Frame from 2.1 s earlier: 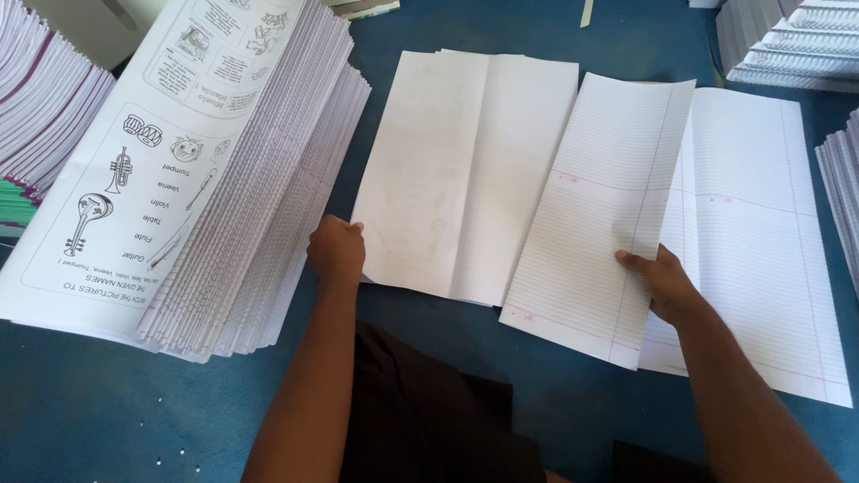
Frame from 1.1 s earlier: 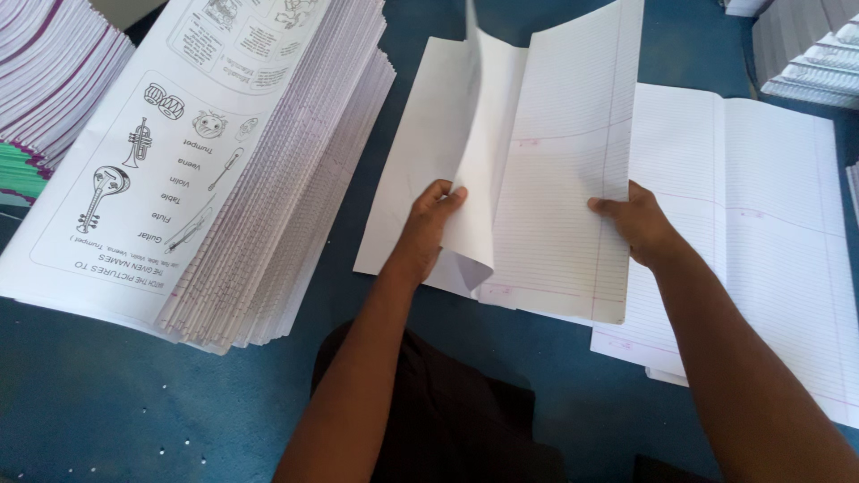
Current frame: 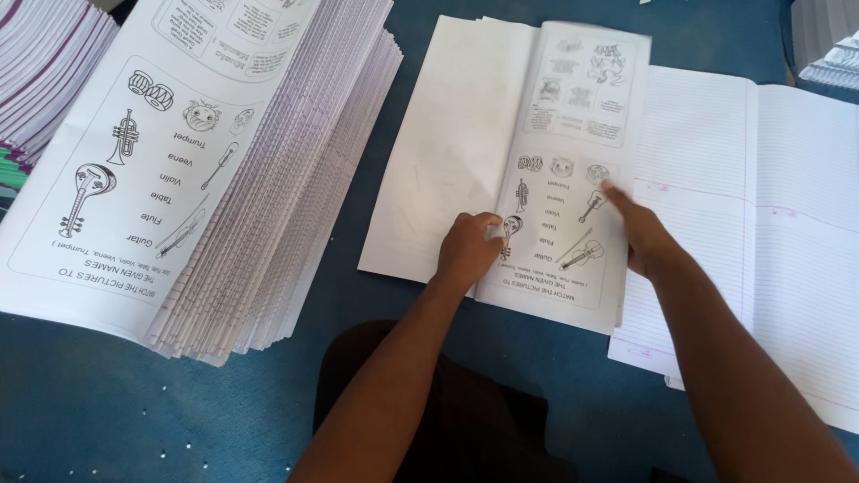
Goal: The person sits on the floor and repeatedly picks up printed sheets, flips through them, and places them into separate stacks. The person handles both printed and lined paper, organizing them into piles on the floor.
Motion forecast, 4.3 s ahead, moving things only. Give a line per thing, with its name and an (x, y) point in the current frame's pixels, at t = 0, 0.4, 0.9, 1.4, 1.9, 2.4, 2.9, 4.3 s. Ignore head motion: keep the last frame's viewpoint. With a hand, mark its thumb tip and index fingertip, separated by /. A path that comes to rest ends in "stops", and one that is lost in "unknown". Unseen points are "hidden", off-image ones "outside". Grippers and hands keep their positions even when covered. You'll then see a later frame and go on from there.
printed sheet with instrument pictures: (569, 174) (563, 178) (567, 176) (565, 175) (568, 172) (583, 183) (619, 141) (690, 80)
left hand: (503, 243)/(498, 223) (484, 225)/(485, 224) (491, 213)/(498, 232) (501, 225)/(501, 232) (501, 225)/(507, 234) (498, 226)/(502, 220) (543, 125)/(547, 126) (585, 139)/(589, 136)
right hand: (604, 187)/(600, 203) (595, 209)/(592, 211) (595, 209)/(594, 208) (600, 204)/(593, 206) (630, 192)/(615, 211) (624, 214)/(624, 199) (662, 217)/(653, 192) (744, 130)/(744, 95)

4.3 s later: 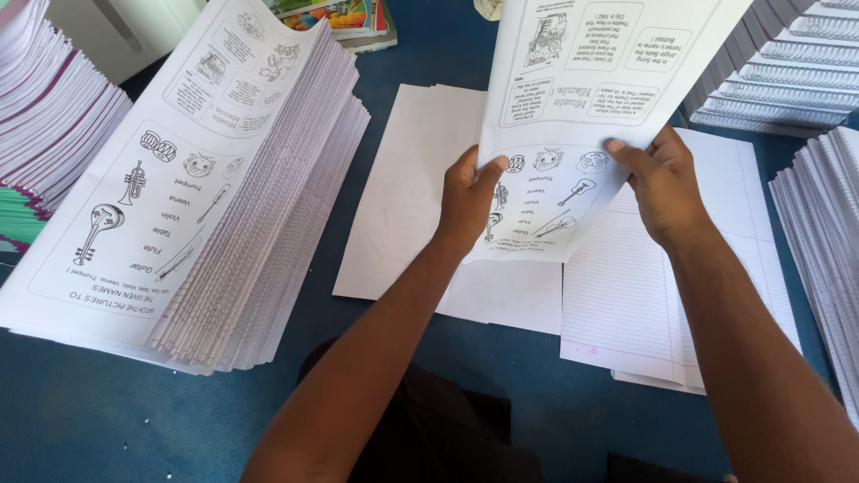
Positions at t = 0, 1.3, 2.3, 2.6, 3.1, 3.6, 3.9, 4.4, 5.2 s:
printed sheet with instrument pictures: (570, 114) (573, 119) (324, 98) (222, 116) (178, 152) (190, 156) (186, 158) (153, 157) (230, 151)
left hand: (505, 160)/(510, 159) (488, 205)/(493, 205) (253, 102)/(248, 90) (140, 123)/(138, 128) (101, 169)/(90, 160) (118, 170)/(99, 151) (121, 180)/(88, 165) (296, 147)/(269, 87) (525, 270)/(526, 240)
right hand: (611, 146)/(611, 123) (585, 206)/(587, 184) (372, 146)/(372, 131) (261, 165)/(270, 146) (207, 190)/(231, 181) (177, 192)/(253, 149) (171, 197)/(256, 153) (324, 181)/(361, 159) (619, 283)/(633, 281)

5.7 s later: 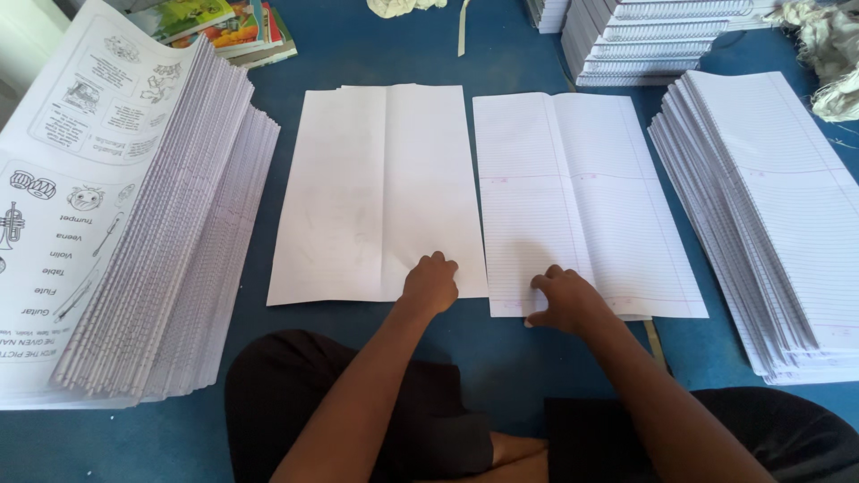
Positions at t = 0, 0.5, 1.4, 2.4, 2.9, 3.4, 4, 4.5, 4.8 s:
large lined sheet with pink margins: (577, 201) (577, 201) (576, 201) (578, 207) (576, 206) (575, 208) (571, 208) (556, 207) (545, 207)
folded bundle of lined paper: (785, 199) (785, 199) (785, 199) (816, 192) (816, 195) (797, 197) (740, 156) (695, 162) (646, 177)
left hand: (447, 283)/(450, 274) (451, 284)/(448, 277) (500, 242)/(504, 274) (502, 272)/(497, 263) (498, 267)/(494, 253) (500, 271)/(497, 251) (480, 255)/(482, 237) (466, 254)/(470, 238) (462, 254)/(462, 239)
right hand: (530, 328)/(537, 285) (525, 312)/(528, 295) (537, 286)/(541, 284) (744, 248)/(822, 229) (753, 250)/(766, 250) (735, 246)/(767, 237) (755, 214)/(763, 206) (731, 167)/(759, 135) (676, 172)/(701, 150)

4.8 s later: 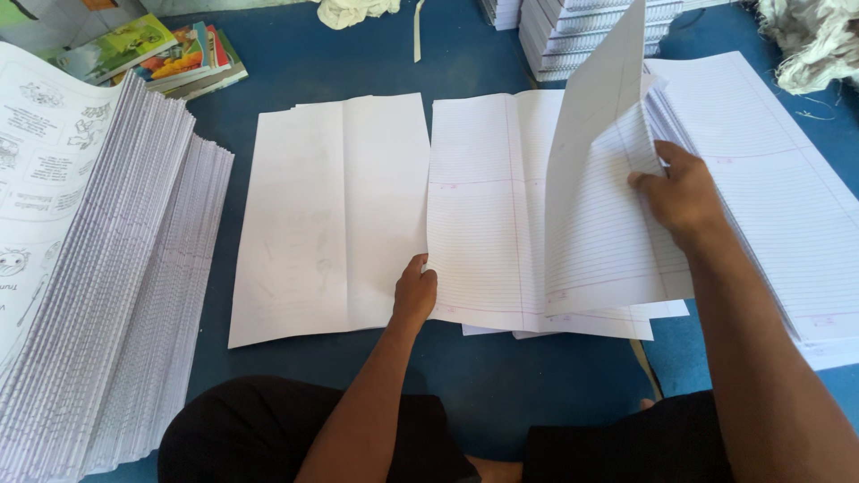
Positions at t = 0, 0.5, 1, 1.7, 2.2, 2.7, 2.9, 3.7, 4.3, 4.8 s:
large lined sheet with pink margins: (517, 212) (513, 211) (512, 212) (514, 215) (517, 204) (563, 206) (565, 206) (568, 211) (566, 214) (557, 217)
folded bundle of lined paper: (607, 181) (592, 200) (584, 211) (583, 221) (582, 222) (623, 272) (627, 273) hidden hidden hidden
left hand: (428, 274)/(429, 257) (425, 273)/(425, 257) (433, 272)/(428, 259) (440, 270)/(440, 262) (527, 250)/(533, 233) (604, 278)/(599, 261) (611, 290)/(604, 270) (510, 266)/(507, 265) (524, 276)/(518, 280) (511, 276)/(506, 277)
right hand: (634, 177)/(659, 151) (621, 209)/(634, 193) (620, 226)/(642, 208) (618, 234)/(637, 216) (615, 244)/(636, 224) (644, 198)/(624, 232) (634, 203)/(626, 234) (608, 240)/(614, 246) (597, 248)/(609, 249) (587, 246)/(602, 257)

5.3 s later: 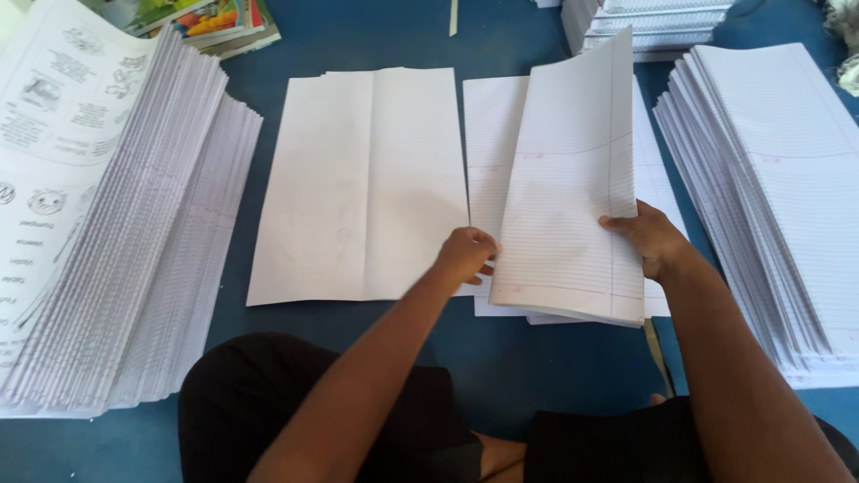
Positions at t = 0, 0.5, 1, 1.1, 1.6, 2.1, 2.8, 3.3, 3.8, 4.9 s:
large lined sheet with pink margins: (570, 188) (490, 180) (429, 180) (429, 186) (435, 191) (435, 192) (434, 192) (433, 192) (432, 191) (421, 173)
left hand: (497, 247)/(493, 246) (328, 222)/(334, 218) (264, 257)/(248, 259) (269, 260)/(250, 266) (257, 255)/(232, 255) (268, 243)/(261, 254) (252, 251)/(237, 254) (257, 255)/(233, 254) (252, 250)/(233, 249) (286, 210)/(274, 219)
right hand: (602, 220)/(611, 211) (517, 212)/(525, 200) (459, 218)/(465, 206) (460, 222)/(468, 210) (463, 229)/(471, 221) (463, 229)/(470, 220) (463, 229)/(472, 221) (462, 228)/(471, 221) (461, 229)/(472, 220) (450, 206)/(459, 195)

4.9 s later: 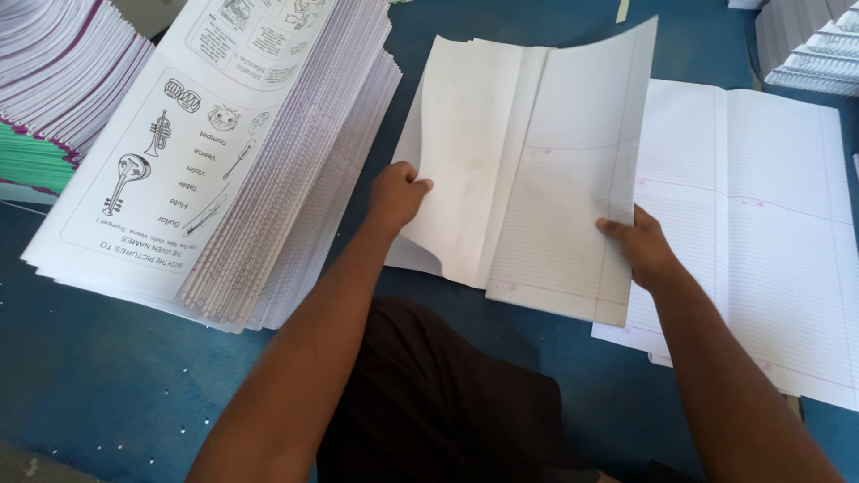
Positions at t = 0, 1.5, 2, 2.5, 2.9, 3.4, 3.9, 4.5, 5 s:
printed sheet with instrument pictures: (490, 168) (553, 169) (556, 175) (561, 172) (570, 169) (576, 168) (585, 157) (598, 119) (648, 88)
large lined sheet with pink margins: (574, 177) (578, 286) hidden hidden hidden hidden hidden hidden hidden
left hand: (430, 184)/(415, 189) (587, 241)/(575, 240) (522, 196)/(516, 196) (491, 198)/(489, 202) (526, 191)/(523, 196) (534, 187)/(534, 192) (518, 184)/(520, 188) (534, 122)/(539, 114) (570, 107)/(579, 93)
right hand: (601, 221)/(607, 210) (606, 185)/(578, 202) (586, 222)/(585, 217) (593, 217)/(589, 211) (610, 209)/(609, 216) (623, 196)/(619, 211) (625, 194)/(624, 182) (636, 187)/(633, 170) (694, 121)/(703, 95)

